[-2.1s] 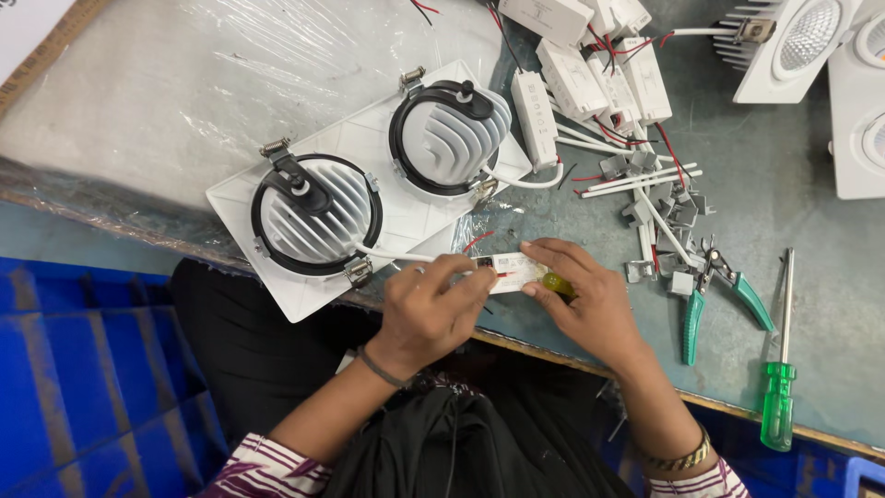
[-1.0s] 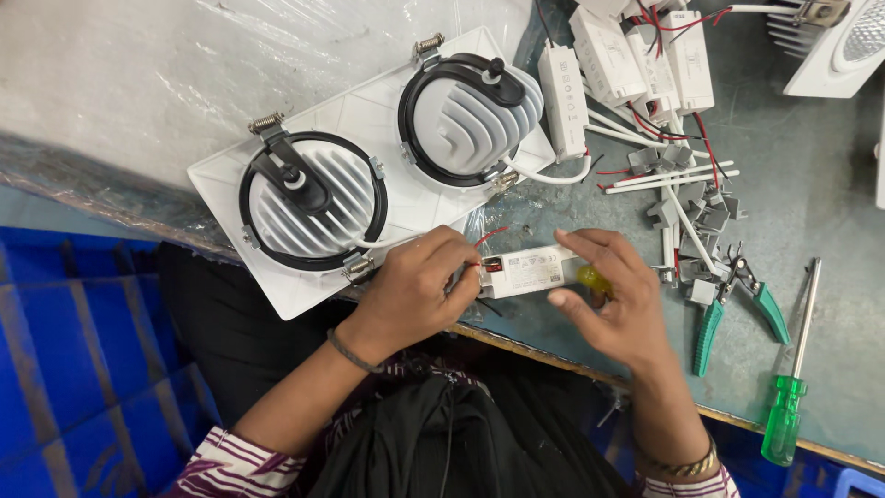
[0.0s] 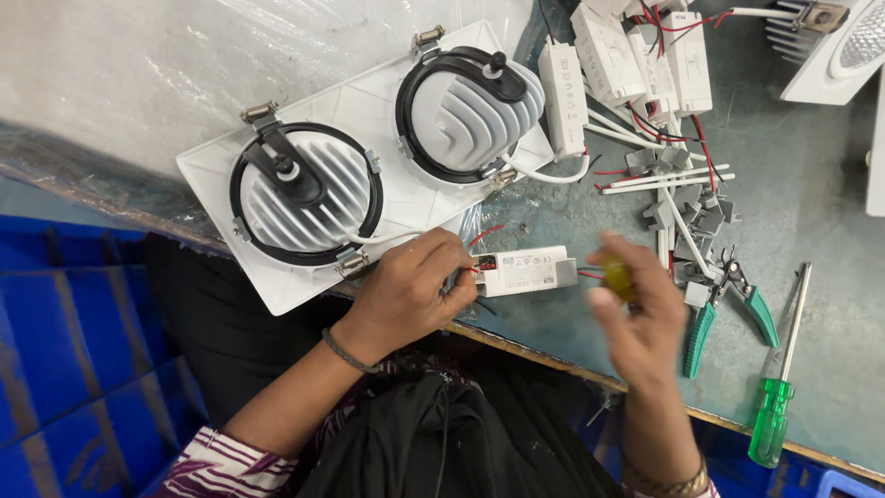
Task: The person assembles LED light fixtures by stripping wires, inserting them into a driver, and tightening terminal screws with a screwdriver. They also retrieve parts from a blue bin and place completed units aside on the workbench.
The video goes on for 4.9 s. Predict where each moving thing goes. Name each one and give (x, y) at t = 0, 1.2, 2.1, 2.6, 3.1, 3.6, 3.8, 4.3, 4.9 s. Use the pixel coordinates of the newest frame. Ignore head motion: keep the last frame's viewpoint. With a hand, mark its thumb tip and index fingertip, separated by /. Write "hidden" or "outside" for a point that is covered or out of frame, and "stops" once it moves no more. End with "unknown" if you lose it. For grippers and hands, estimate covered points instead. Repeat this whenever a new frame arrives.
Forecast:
yellow-handled screwdriver: (617, 277) (648, 310) (587, 260) (578, 271) (580, 271) (577, 273) (574, 273) (601, 242) (588, 237)
left hand: (467, 275)/(462, 264) (477, 273)/(472, 266) (487, 275)/(477, 267) (487, 277)/(476, 269) (489, 281)/(476, 272) (489, 281)/(479, 271) (483, 277)/(479, 266) (474, 276)/(479, 262) (488, 279)/(482, 278)
right hand: (589, 285)/(603, 238) (637, 305)/(714, 301) (559, 260)/(638, 233) (550, 273)/(621, 245) (558, 268)/(631, 252) (559, 271)/(621, 259) (552, 271)/(614, 264) (584, 235)/(658, 209) (600, 212)/(629, 171)

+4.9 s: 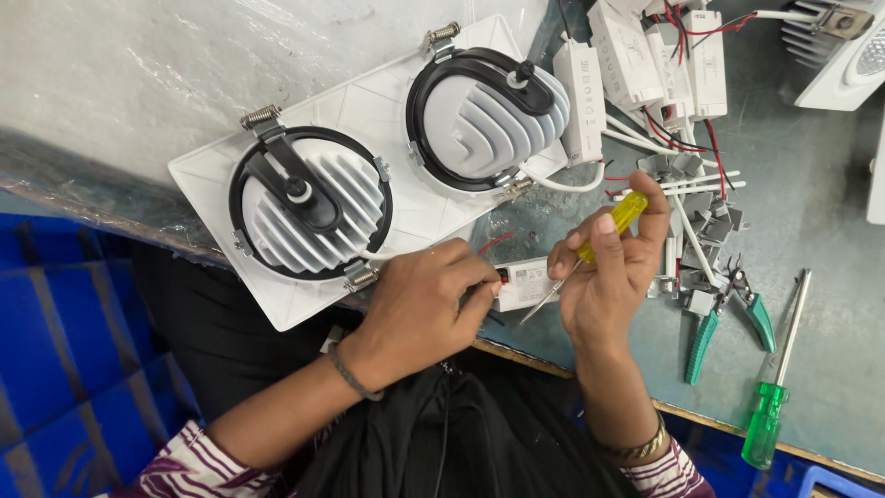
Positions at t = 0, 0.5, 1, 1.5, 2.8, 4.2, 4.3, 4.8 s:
white LED driver box: (530, 282) (527, 285) (525, 286) (540, 285) stops
yellow-handled screwdriver: (595, 245) (596, 249) (592, 248) (671, 301) (606, 315) (605, 315) stops
left hand: (494, 288)/(488, 286) (490, 297)/(481, 289) (489, 296)/(483, 287) (486, 301)/(469, 295) (499, 294)/(493, 289) (490, 301)/(490, 294) stops
right hand: (608, 221)/(638, 179) (607, 230)/(635, 196) (603, 231)/(632, 197) (675, 304)/(770, 272) (610, 305)/(681, 313) (589, 312)/(660, 316) (587, 312)/(657, 316) (579, 312)/(650, 318)

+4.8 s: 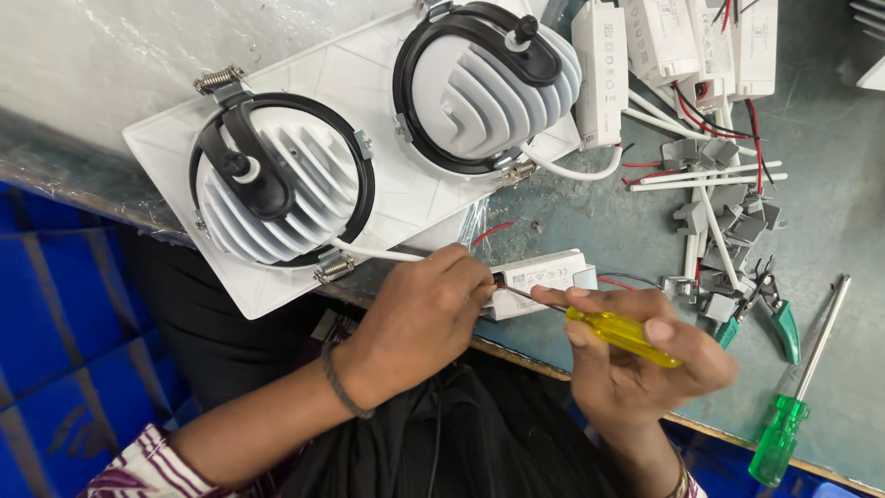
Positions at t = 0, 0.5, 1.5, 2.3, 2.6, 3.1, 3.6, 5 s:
white LED driver box: (539, 282) (542, 290) (545, 279) (534, 273) (532, 273) (528, 274) (520, 279) (536, 279)
yellow-handled screwdriver: (596, 324) (725, 325) (633, 181) stops
green-handled screwdriver: (794, 401) (794, 401) (794, 401) (794, 401) (794, 401) (794, 401) (794, 401) (858, 450)
small grey terminal cover: hidden hidden hidden (536, 260) (518, 266) (510, 271) (503, 275) (511, 252)
left hand: (487, 292)/(481, 291) (479, 301)/(475, 242) (454, 266)/(467, 248) (474, 271)/(472, 264) (483, 276)/(479, 268) (482, 297)/(474, 298) (471, 291)/(469, 282) (476, 255)/(475, 249)
right hand: (577, 312)/(655, 326) (686, 287)/(757, 310) (639, 215)/(651, 193) (534, 280)/(537, 238) (523, 284)/(519, 241) (529, 288)/(527, 266) (520, 288)/(516, 257) outside

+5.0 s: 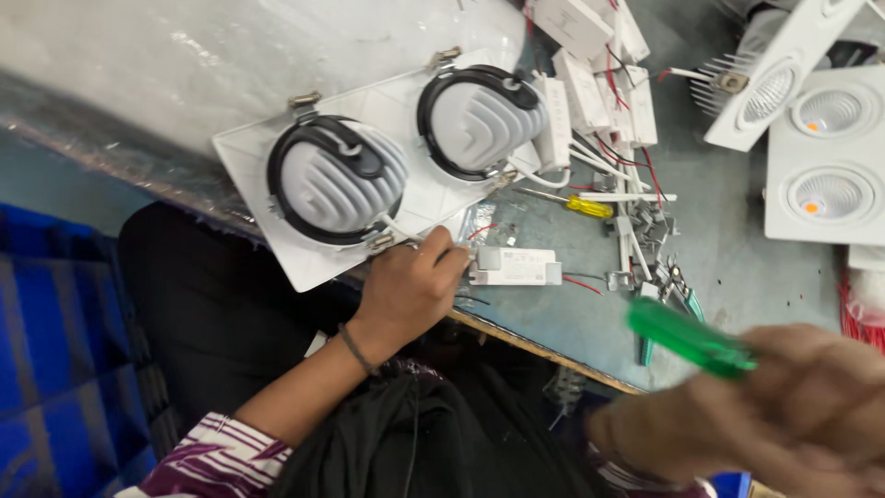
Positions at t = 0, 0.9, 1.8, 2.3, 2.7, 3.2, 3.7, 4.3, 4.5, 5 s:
white LED driver box: (516, 267) (513, 268) (527, 282) stops
white LED driver box: (553, 122) (553, 122) (530, 138) (558, 238) (552, 245) (549, 250) (561, 251) stops
green-handled screwdriver: (740, 362) (640, 248) (723, 345) stops
small grey terminal cover: hidden hidden hidden hidden hidden hidden (619, 236) (564, 238) (547, 239) (546, 244)
left hand: (458, 267)/(458, 261) (458, 269)/(458, 263) (502, 203)/(505, 201) (495, 235)/(517, 202) (498, 254)/(501, 244) (486, 253)/(491, 253) (498, 261)/(495, 260) (507, 260)/(504, 264) (516, 260)/(514, 263) (521, 267)/(520, 268)
right hand: (810, 392)/(773, 397) (571, 259)/(581, 251) (551, 174)/(521, 123) (554, 266)/(555, 210) (549, 275)/(548, 218) (551, 277)/(543, 235) (630, 241)/(628, 228) (560, 267)/(557, 231) (556, 262)/(548, 233) (563, 269)/(550, 249)

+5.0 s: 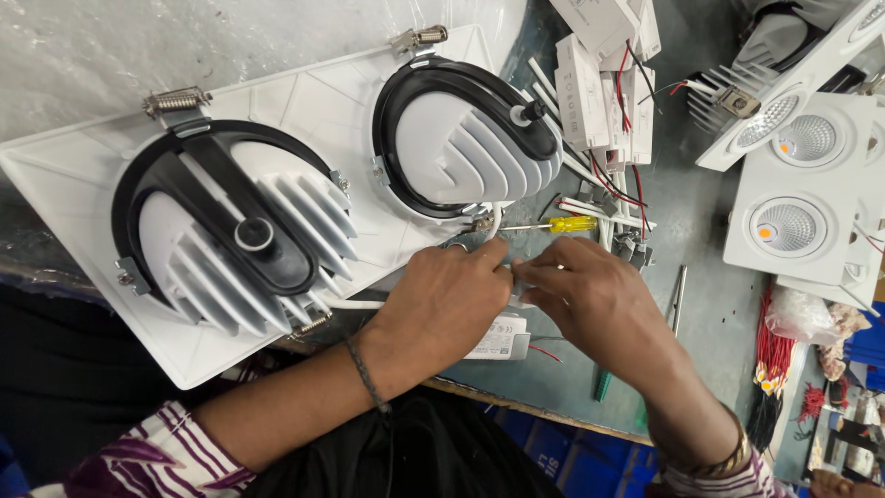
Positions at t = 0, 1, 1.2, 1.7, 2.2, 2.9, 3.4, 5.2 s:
white twin downlight fixture: (339, 187) (339, 187) (339, 187) (339, 187) (339, 187) (339, 187) (339, 187) (255, 274)
green-handled screwdriver: (678, 311) (678, 311) (677, 378) outside (864, 443) (735, 351) (664, 386) hidden
left hand: (484, 291)/(482, 290) (472, 277)/(459, 283) (467, 277)/(458, 277) (475, 266)/(462, 266) (481, 264)/(464, 268) (494, 333)/(536, 302) (54, 38)/outside outside
right hand: (530, 298)/(519, 275) (682, 337)/(697, 331) (636, 379)/(656, 380) (843, 387)/(772, 373) (717, 280)/(647, 303) (725, 331)/(690, 319) (617, 323)/(634, 310) unknown

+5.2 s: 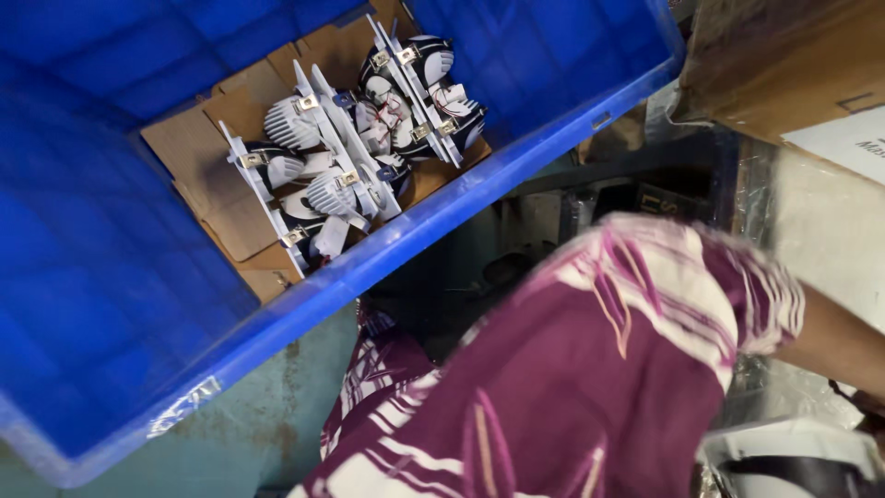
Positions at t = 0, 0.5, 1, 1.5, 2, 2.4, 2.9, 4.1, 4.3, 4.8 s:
white twin downlight fixture: (795, 463) (565, 194) (371, 197) (209, 199) (207, 217) (234, 195) (230, 181) (320, 205) (320, 205) hidden

